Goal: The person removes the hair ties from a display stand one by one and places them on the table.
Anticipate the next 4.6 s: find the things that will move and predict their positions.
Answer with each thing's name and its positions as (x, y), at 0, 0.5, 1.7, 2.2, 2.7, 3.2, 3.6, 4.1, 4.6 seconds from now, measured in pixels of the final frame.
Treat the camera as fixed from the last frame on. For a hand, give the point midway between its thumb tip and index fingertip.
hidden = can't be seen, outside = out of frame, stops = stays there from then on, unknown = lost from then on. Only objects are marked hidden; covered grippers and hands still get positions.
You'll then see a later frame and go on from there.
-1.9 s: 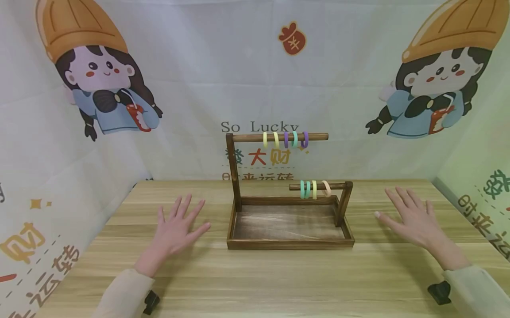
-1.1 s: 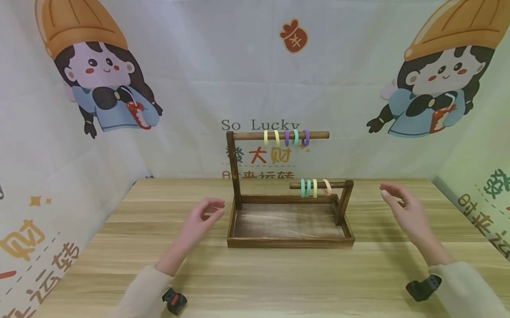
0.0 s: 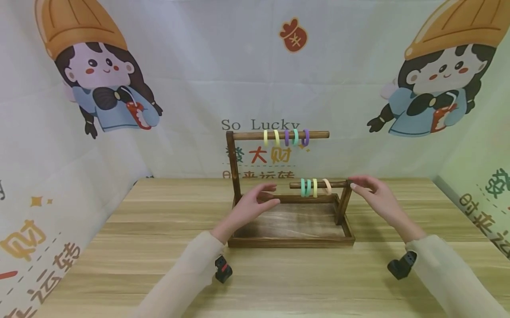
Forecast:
mint green hair tie: (303, 187) (303, 187) (299, 185) (287, 186) (275, 189) (264, 200) (257, 212) (247, 231) (239, 242)
left hand: (271, 190) (289, 184) (293, 182) (282, 184) (270, 186) (260, 196) (255, 209) (247, 225) (240, 236)

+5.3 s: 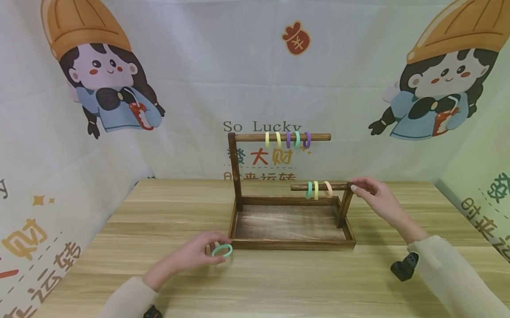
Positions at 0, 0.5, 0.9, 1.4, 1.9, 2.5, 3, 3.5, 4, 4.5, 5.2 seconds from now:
mint green hair tie: (222, 252) (208, 254) (199, 257) (192, 257) stops
left hand: (225, 245) (212, 249) (204, 250) (198, 249) (200, 243) (228, 231) (245, 223) (258, 209) (269, 196) (279, 188) (298, 186)

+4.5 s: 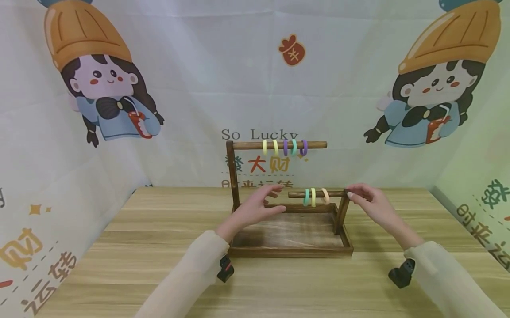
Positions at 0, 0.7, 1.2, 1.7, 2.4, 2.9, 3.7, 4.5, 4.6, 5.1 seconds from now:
mint green hair tie: (307, 197) (307, 197) (307, 195) (305, 195) (291, 194) (282, 196) (269, 207) (255, 225) (253, 227) (245, 240)
left hand: (277, 194) (295, 192) (301, 192) (300, 193) (286, 192) (278, 194) (266, 203) (256, 220) (254, 223) (247, 236)

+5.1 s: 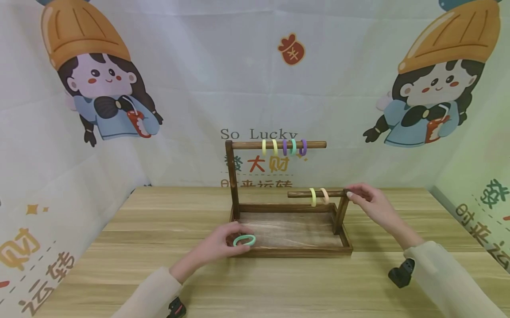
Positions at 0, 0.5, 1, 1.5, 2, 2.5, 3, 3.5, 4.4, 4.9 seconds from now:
mint green hair tie: (245, 240) (236, 257) (226, 263) (217, 266) (215, 268) (218, 272) (218, 272) (218, 272) (218, 272) hidden
left hand: (246, 236) (239, 251) (230, 258) (222, 260) (220, 261) (223, 256) (240, 247) (253, 231) (274, 203) (282, 194)

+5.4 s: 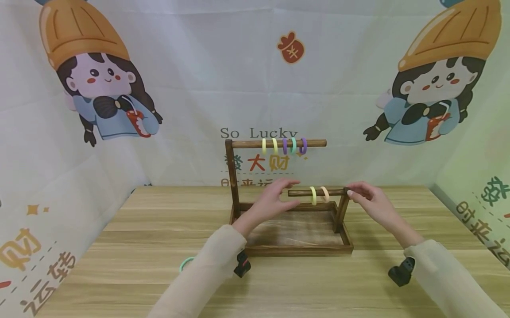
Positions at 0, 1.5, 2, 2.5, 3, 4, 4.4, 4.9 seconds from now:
yellow hair tie: (313, 195) (312, 192) (307, 191) (297, 190) (286, 194) (276, 214) (273, 227) (268, 248)
left hand: (292, 189) (304, 190) (300, 190) (290, 189) (280, 191) (272, 209) (271, 222) (267, 241)

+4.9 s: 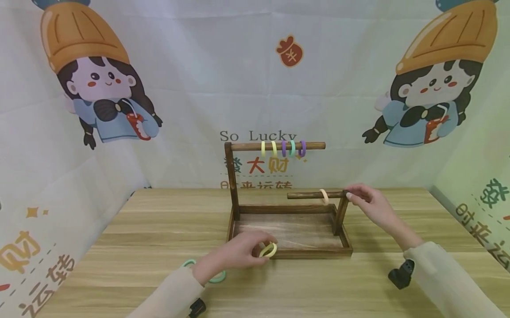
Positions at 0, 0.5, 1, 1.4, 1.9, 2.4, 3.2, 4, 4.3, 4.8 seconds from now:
yellow hair tie: (268, 251) (259, 262) (252, 272) (247, 275) (244, 275) stops
left hand: (266, 243) (259, 254) (251, 264) (245, 268) (242, 268) (242, 265) (268, 232) (273, 201) (278, 195) (291, 189)

